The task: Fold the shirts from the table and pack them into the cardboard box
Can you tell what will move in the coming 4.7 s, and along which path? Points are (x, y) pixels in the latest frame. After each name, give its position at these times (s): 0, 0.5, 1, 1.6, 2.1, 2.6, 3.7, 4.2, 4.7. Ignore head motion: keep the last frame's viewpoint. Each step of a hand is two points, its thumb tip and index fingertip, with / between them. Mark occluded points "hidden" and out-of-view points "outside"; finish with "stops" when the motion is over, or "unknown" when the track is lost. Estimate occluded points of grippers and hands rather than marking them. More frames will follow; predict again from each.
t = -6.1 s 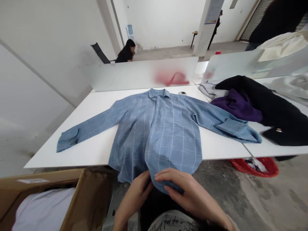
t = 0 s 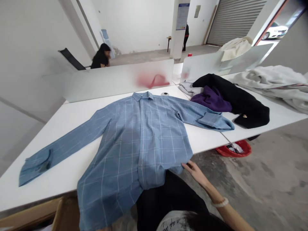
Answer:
right hand: (184, 163)/(181, 159) (201, 173)/(203, 177) (195, 179)/(194, 177) (232, 123)/(229, 122) (260, 119)/(254, 118) (253, 97)/(253, 87) unknown

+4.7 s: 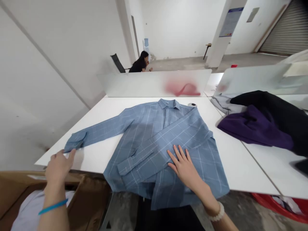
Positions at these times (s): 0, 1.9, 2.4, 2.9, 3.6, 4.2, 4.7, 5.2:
blue checked long-sleeve shirt: (165, 146) (166, 143) (164, 143) (163, 142) (163, 137) (164, 137) (164, 140) (164, 143)
right hand: (169, 163)/(168, 151) (211, 163)/(213, 154) (210, 169)/(208, 162) (205, 167)/(198, 160) (185, 146)/(183, 137) (184, 141)/(182, 132) (230, 153)/(222, 156) (227, 193)/(219, 187)

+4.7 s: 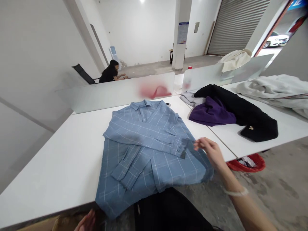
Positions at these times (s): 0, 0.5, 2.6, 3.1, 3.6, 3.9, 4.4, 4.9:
blue checked long-sleeve shirt: (147, 144) (148, 147) (145, 130) (146, 133) (151, 150) (151, 152) (151, 151) (147, 145)
right hand: (200, 139)/(196, 143) (206, 173)/(201, 170) (164, 107)/(162, 105) (159, 123)/(160, 117) (173, 119)/(174, 114) (175, 117)/(176, 116) (174, 111)/(176, 110) (172, 108)/(172, 105)

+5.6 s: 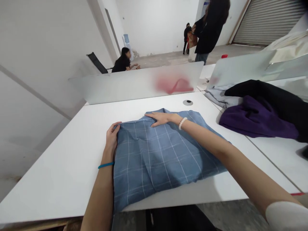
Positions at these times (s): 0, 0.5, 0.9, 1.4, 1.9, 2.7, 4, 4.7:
blue checked long-sleeve shirt: (164, 153) (164, 153) (166, 152) (170, 150) (171, 149) (167, 149) (190, 168) (147, 166)
left hand: (120, 125)/(121, 123) (118, 125)/(120, 123) (120, 126)/(119, 122) (134, 136)/(132, 129) (132, 195)/(124, 179) (129, 190)/(133, 175) (198, 173)/(187, 155) (84, 220)/(100, 193)
right hand: (151, 126)/(144, 116) (147, 119)/(143, 118) (149, 112)/(150, 112) (145, 130)/(144, 121) (150, 124)/(145, 117) (221, 167)/(217, 151) (247, 198)/(239, 179) (133, 225)/(122, 199)

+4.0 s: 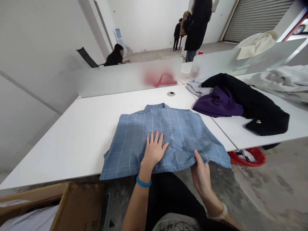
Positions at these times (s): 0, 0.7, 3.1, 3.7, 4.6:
blue checked long-sleeve shirt: (163, 139) (128, 140) hidden outside outside
left hand: (168, 142)/(163, 131) (81, 171)/(93, 159) outside outside outside
right hand: (195, 150)/(196, 143) (118, 175)/(110, 160) outside/(2, 169) outside outside

